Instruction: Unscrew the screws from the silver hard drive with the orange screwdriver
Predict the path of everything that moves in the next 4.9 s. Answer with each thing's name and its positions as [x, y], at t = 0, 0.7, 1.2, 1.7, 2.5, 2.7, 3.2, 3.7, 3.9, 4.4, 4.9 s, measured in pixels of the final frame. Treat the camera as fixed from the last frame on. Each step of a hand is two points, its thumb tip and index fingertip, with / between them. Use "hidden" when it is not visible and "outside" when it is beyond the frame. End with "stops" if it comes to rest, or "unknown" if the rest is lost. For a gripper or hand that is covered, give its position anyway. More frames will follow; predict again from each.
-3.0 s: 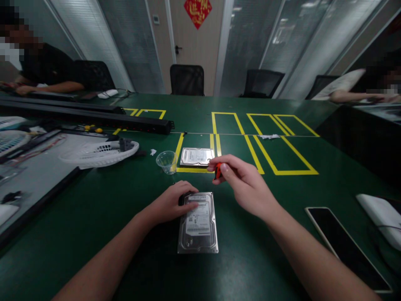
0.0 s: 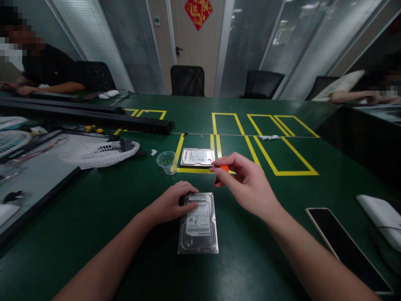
right hand: [213, 170]/[214, 168] [212, 171]/[214, 168] [216, 169]/[210, 168] [215, 169]/[207, 166] [214, 169]/[212, 167] [211, 172]/[213, 168] [213, 170]/[214, 168] [220, 164]/[208, 165] [214, 169]/[214, 167] stops

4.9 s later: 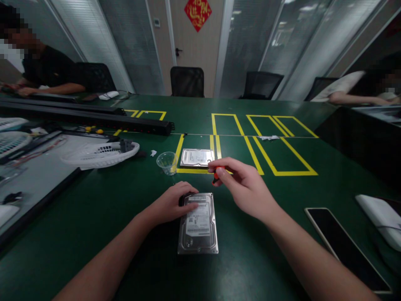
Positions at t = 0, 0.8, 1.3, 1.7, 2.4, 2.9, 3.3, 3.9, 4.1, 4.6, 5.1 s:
right hand: [215, 169]/[208, 168] [217, 166]/[208, 166] [218, 167]/[209, 166] [212, 172]/[217, 169] [212, 173]/[215, 170] [212, 172]/[213, 170] [215, 169]/[207, 169] [216, 170]/[206, 169] [215, 170]/[212, 169] [215, 170]/[206, 171] [211, 174]/[210, 170]

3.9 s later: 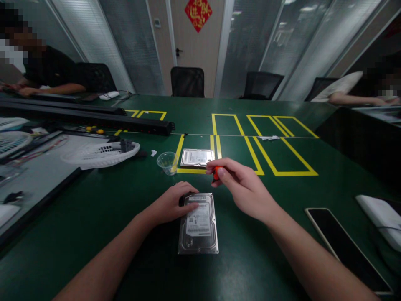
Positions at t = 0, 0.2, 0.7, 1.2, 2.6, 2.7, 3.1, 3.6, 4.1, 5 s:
right hand: [216, 170]/[206, 169] [215, 170]/[212, 169] [216, 170]/[206, 170] [211, 174]/[210, 170] [213, 172]/[209, 172] [216, 170]/[207, 172] [210, 175]/[213, 172] [212, 175]/[208, 172] [210, 177]/[207, 172] [217, 167]/[209, 169]

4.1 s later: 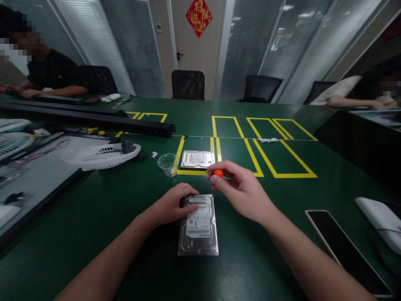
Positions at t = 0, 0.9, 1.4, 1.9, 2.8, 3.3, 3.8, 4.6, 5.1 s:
right hand: [211, 178]/[207, 173] [217, 168]/[209, 170] [214, 171]/[211, 170] [213, 173]/[214, 171] [214, 171]/[213, 169] [213, 173]/[213, 170] [218, 169]/[211, 168] [214, 175]/[211, 170] [212, 174]/[214, 170]

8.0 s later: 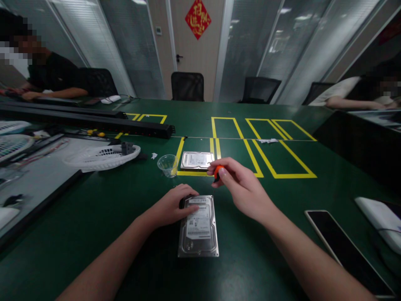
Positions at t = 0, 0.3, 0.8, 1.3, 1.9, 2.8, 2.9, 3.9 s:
right hand: [217, 169]/[209, 169] [215, 171]/[210, 172] [210, 175]/[212, 174] [216, 171]/[209, 169] [213, 173]/[210, 170] [209, 177]/[211, 175] stops

